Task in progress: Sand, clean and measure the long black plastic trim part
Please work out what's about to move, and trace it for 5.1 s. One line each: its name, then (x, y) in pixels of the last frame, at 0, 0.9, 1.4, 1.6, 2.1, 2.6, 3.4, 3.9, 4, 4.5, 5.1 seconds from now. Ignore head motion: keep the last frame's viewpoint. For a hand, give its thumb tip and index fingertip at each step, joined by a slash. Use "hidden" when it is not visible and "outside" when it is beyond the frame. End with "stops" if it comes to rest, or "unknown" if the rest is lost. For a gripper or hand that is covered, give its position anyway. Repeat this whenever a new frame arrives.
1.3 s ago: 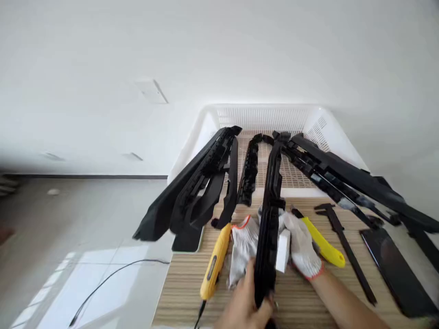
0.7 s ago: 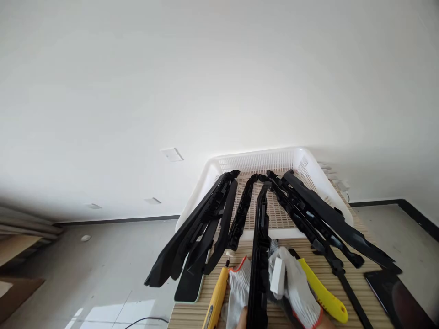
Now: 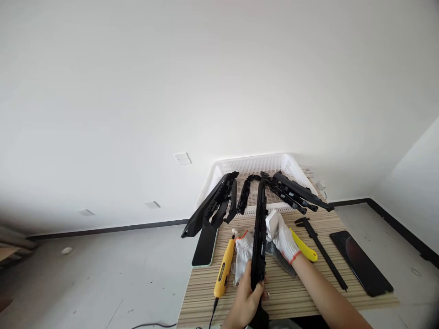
long black plastic trim part: (259, 245) (258, 235) (257, 232) (253, 232) (252, 230) (260, 239) (261, 237) (260, 241) (257, 239) (250, 236) (249, 237)
green and white sanding block: (272, 222) (262, 225) (265, 217) (260, 221) (255, 219) (264, 227) (273, 242) (263, 238) (262, 236) (270, 240) (277, 233)
left hand: (263, 277)/(259, 259) (260, 270)/(261, 266) (258, 271)/(259, 267) (256, 269)/(257, 262) (263, 265)/(259, 258) (274, 237)/(268, 231) (269, 248)/(266, 249) (269, 246)/(266, 238) (267, 245)/(264, 235) (257, 245)/(254, 238) (255, 245)/(252, 240)
right hand: (278, 211)/(269, 218) (265, 238)/(262, 226) (266, 229)/(260, 221) (263, 229)/(257, 219) (258, 229)/(250, 215) (273, 234)/(259, 223) (280, 250)/(264, 226) (272, 248)/(255, 222) (272, 248)/(256, 221) (274, 248)/(259, 223) (283, 243)/(271, 219)

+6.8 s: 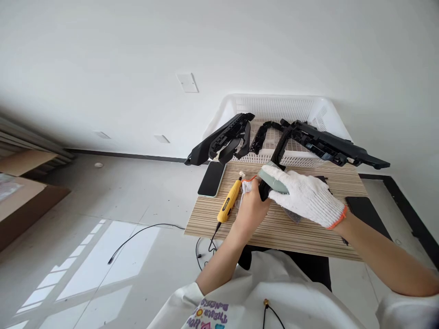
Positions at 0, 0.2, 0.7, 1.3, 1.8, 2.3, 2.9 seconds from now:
green and white sanding block: (274, 180) (272, 184) (269, 179) (272, 178) (281, 182) (309, 181) (279, 186)
right hand: (274, 190)/(266, 163) (272, 193)/(263, 169) (271, 191)/(263, 168) (276, 190)/(265, 162) (283, 193)/(280, 169) (299, 195)/(312, 160) (286, 196)/(280, 180)

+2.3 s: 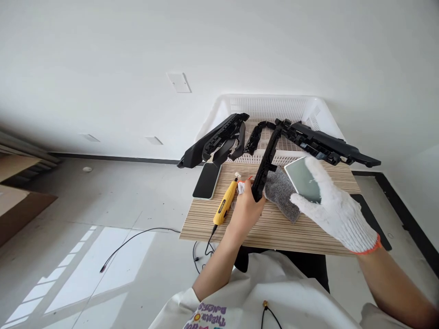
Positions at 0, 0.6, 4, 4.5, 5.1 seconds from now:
long black plastic trim part: (259, 186) (261, 187) (264, 185) (268, 188) (267, 187)
green and white sanding block: (304, 180) (275, 186) hidden hidden (271, 192)
left hand: (263, 192)/(256, 181) (268, 195)/(263, 183) (268, 196)/(264, 188) (274, 204)/(267, 189) (272, 202)/(267, 190)
right hand: (294, 195)/(307, 159) (282, 195)/(275, 180) unknown

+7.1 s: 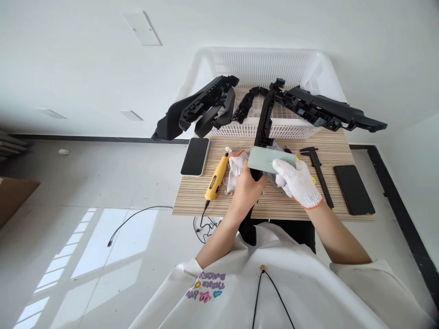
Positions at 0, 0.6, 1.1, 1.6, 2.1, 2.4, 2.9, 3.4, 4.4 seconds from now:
long black plastic trim part: (259, 157) (266, 158) (261, 158) (252, 157) (261, 159) (266, 156) (258, 149) (263, 150) (258, 144)
green and white sanding block: (270, 161) (262, 157) (271, 161) (273, 159) (265, 159) (263, 156) (267, 157) (257, 151) hidden
left hand: (263, 174)/(259, 165) (268, 177)/(263, 167) (266, 175)/(263, 171) (260, 172)/(258, 167) (267, 174)/(263, 174) (270, 173)/(265, 172) (268, 170)/(264, 169) (271, 169)/(265, 168) (263, 179)/(256, 184)
right hand: (270, 159)/(277, 172) (264, 157)/(271, 173) (271, 161)/(277, 174) (274, 159)/(280, 171) (266, 160)/(276, 177) (265, 156)/(270, 170) (268, 157)/(277, 173) (258, 150)/(264, 147) unknown

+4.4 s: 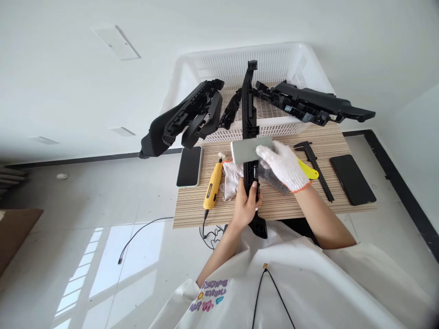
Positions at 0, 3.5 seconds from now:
long black plastic trim part: (250, 146) (253, 132)

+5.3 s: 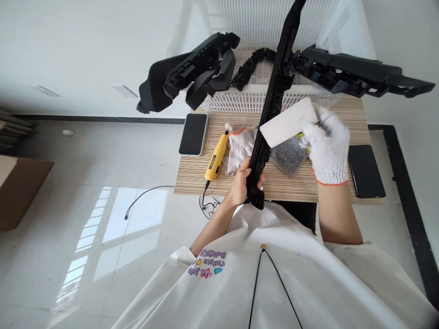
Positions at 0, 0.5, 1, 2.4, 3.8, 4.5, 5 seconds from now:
long black plastic trim part: (274, 101) (270, 99) hidden (296, 101) (296, 102) (282, 99) (285, 101)
green and white sanding block: (289, 122) (258, 155) (259, 150) (271, 138) (290, 124) (279, 132) (270, 132)
right hand: (303, 124)/(303, 104) (257, 183)/(249, 175) (251, 170)/(256, 160) (263, 159)/(271, 142) (265, 151)/(282, 133) (263, 147)/(285, 131) (258, 140)/(275, 129)

